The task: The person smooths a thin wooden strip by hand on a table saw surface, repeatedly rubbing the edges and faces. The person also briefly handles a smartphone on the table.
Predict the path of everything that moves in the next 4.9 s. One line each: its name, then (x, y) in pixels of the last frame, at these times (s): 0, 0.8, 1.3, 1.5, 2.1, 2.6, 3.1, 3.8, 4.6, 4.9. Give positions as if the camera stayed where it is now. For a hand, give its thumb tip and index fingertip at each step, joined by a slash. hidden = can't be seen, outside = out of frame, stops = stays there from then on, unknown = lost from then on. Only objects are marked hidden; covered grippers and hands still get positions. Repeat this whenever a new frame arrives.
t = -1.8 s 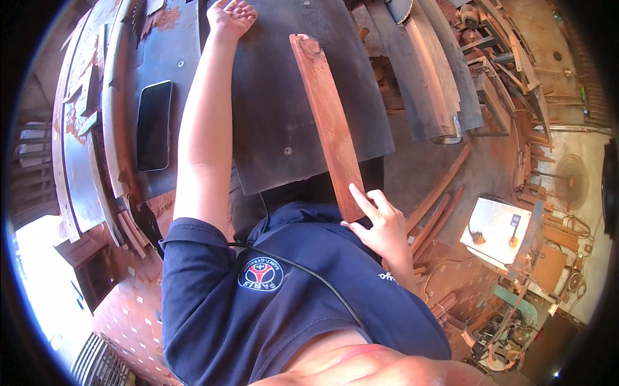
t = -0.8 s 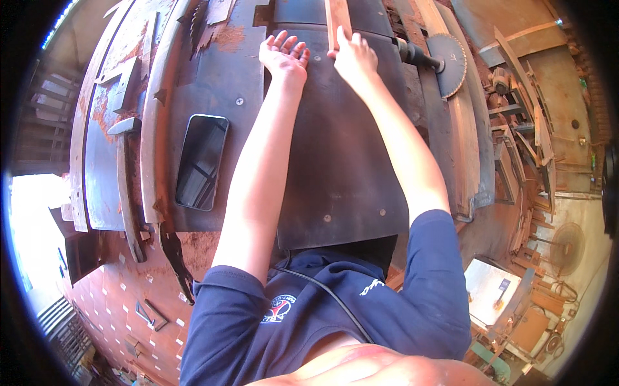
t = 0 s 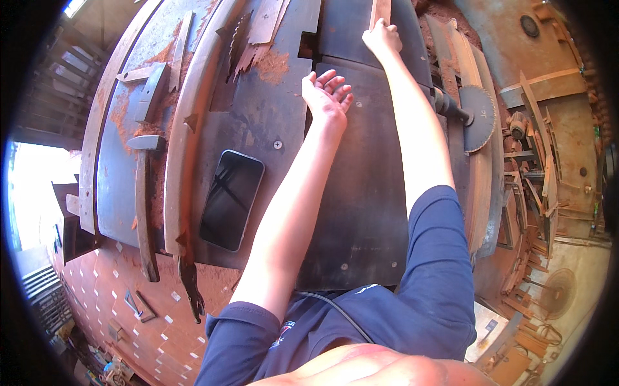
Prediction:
thin reddish wooden strip: (381, 6) (381, 234) (382, 233) (392, 175) (381, 28) (376, 6) (388, 59) (384, 238) (398, 73) (392, 23)
left hand: (310, 73)/(332, 72) (295, 63)/(314, 62) (294, 64)/(312, 62) (299, 66)/(315, 64) (300, 67)/(321, 62) (300, 77)/(320, 71) (300, 68)/(321, 62) (296, 75)/(315, 72) (307, 73)/(326, 70) (314, 76)/(330, 73)
right hand: (372, 32)/(384, 23) (368, 305)/(386, 288) (360, 299)/(384, 278) (369, 241)/(396, 215) (368, 71)/(392, 50) (377, 46)/(391, 27) (389, 112)/(403, 91) (358, 314)/(382, 293) (386, 136)/(413, 103) (383, 67)/(407, 44)

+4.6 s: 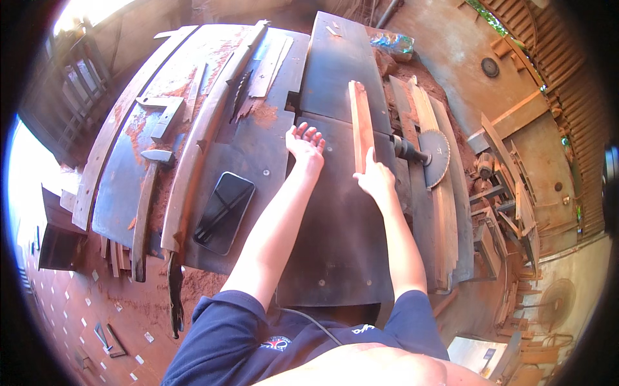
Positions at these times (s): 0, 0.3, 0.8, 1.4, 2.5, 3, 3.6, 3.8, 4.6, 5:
thin reddish wooden strip: (362, 124) (358, 85) (358, 75) (361, 159) (371, 251) (360, 158) (353, 95) (355, 83) (351, 127) (363, 251)
right hand: (353, 178)/(375, 148) (351, 123)/(370, 103) (359, 106)/(370, 90) (363, 217)/(376, 192) (374, 305)/(380, 293) (359, 205)/(362, 184) (347, 119)/(351, 102) (343, 105)/(350, 86) (349, 171)/(352, 145) (362, 312)/(364, 289)

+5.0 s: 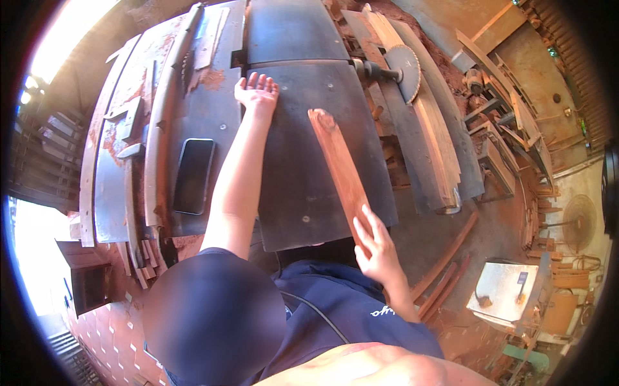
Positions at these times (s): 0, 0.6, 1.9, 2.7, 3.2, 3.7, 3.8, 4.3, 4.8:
thin reddish wooden strip: (345, 178) (338, 123) (303, 18) (342, 133) (355, 173) (322, 82) (315, 63) (303, 25) (300, 15)
left hand: (242, 78)/(256, 74) (243, 81)/(256, 76) (255, 75)/(261, 73) (252, 71)/(261, 66) (242, 76)/(255, 72) (245, 78)/(257, 74) (249, 77)/(260, 75) (264, 80)/(270, 79) (262, 80)/(270, 80)
right hand: (361, 245)/(355, 218) (348, 180)/(344, 153) (301, 35)/(303, 19) (357, 199)/(352, 169) (364, 239)/(362, 214) (333, 124)/(328, 101) (324, 102)/(320, 80) (302, 47)/(303, 29) (299, 35)/(301, 20)

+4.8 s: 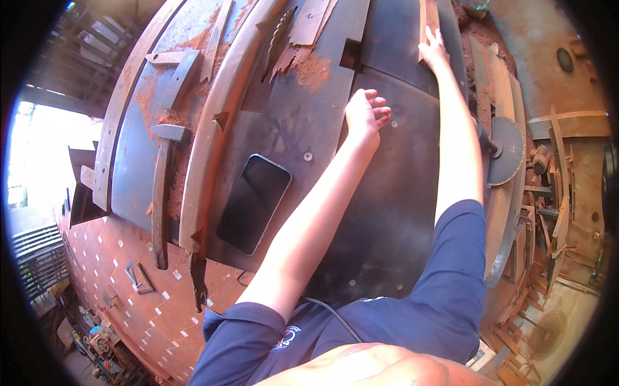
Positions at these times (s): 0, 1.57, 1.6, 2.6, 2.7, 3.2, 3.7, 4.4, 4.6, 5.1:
thin reddish wooden strip: (429, 19) (434, 194) (434, 184) (433, 29) (433, 24) (435, 43) (419, 229) (411, 265) (421, 232) (433, 89)
left hand: (366, 90)/(374, 91) (353, 86)/(360, 84) (354, 87)/(361, 85) (376, 98)/(382, 99) (376, 99)/(382, 100) (375, 94)/(382, 95) (367, 82)/(375, 83) (354, 78)/(360, 76) (352, 80)/(358, 78) (362, 88)/(365, 88)
right hand: (419, 42)/(427, 24) (412, 248)/(424, 226) (415, 235)/(427, 213) (424, 46)/(432, 30) (425, 39)/(432, 26) (423, 64)/(433, 48) (399, 285)/(411, 268) (387, 311)/(398, 301) (398, 280)/(410, 269) (422, 128)/(431, 113)

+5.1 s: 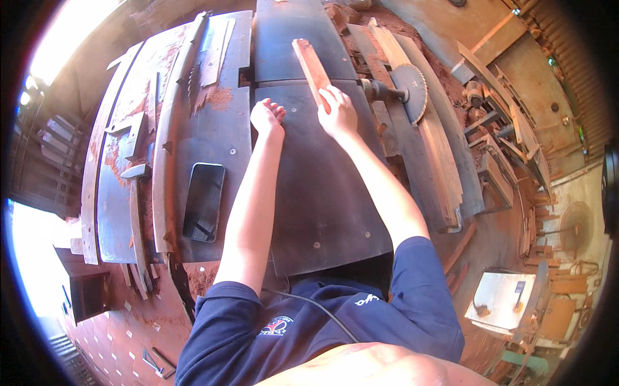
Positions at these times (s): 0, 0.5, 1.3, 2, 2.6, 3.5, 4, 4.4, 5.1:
thin reddish wooden strip: (314, 73) (306, 32) (310, 54) (377, 215) (378, 211) (334, 78) (328, 43) (326, 46) (382, 234)
left hand: (264, 100)/(267, 100) (266, 104)/(273, 102) (269, 99)/(274, 97) (267, 102)/(274, 98) (273, 101)/(277, 97) (277, 104)/(283, 103) (282, 107)/(289, 108) (279, 104)/(286, 105) (278, 98)/(282, 96)
right hand: (321, 106)/(322, 92) (308, 52)/(311, 40) (318, 81)/(321, 68) (389, 272)/(390, 254) (377, 223)/(372, 204) (326, 72)/(323, 61) (319, 35)/(318, 28) (319, 42)/(318, 34) (380, 248)/(375, 229)

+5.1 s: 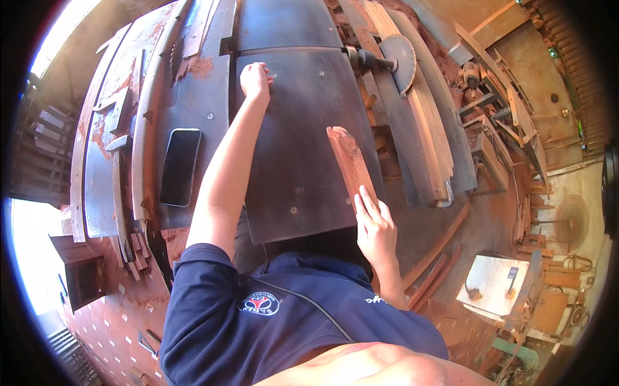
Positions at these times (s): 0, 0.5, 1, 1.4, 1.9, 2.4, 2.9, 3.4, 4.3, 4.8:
thin reddish wooden strip: (364, 201) (361, 183) (343, 105) (343, 98) (333, 73) (320, 35) (317, 18) (307, 23) (345, 170) (349, 175)
right hand: (362, 216)/(356, 195) (358, 185)/(351, 164) (337, 102)/(330, 88) (338, 97)/(330, 83) (327, 69)/(321, 56) (312, 24)/(311, 18) (312, 6)/(312, 6) (298, 14)/(296, 9) (343, 178)/(336, 161) (346, 185)/(340, 169)

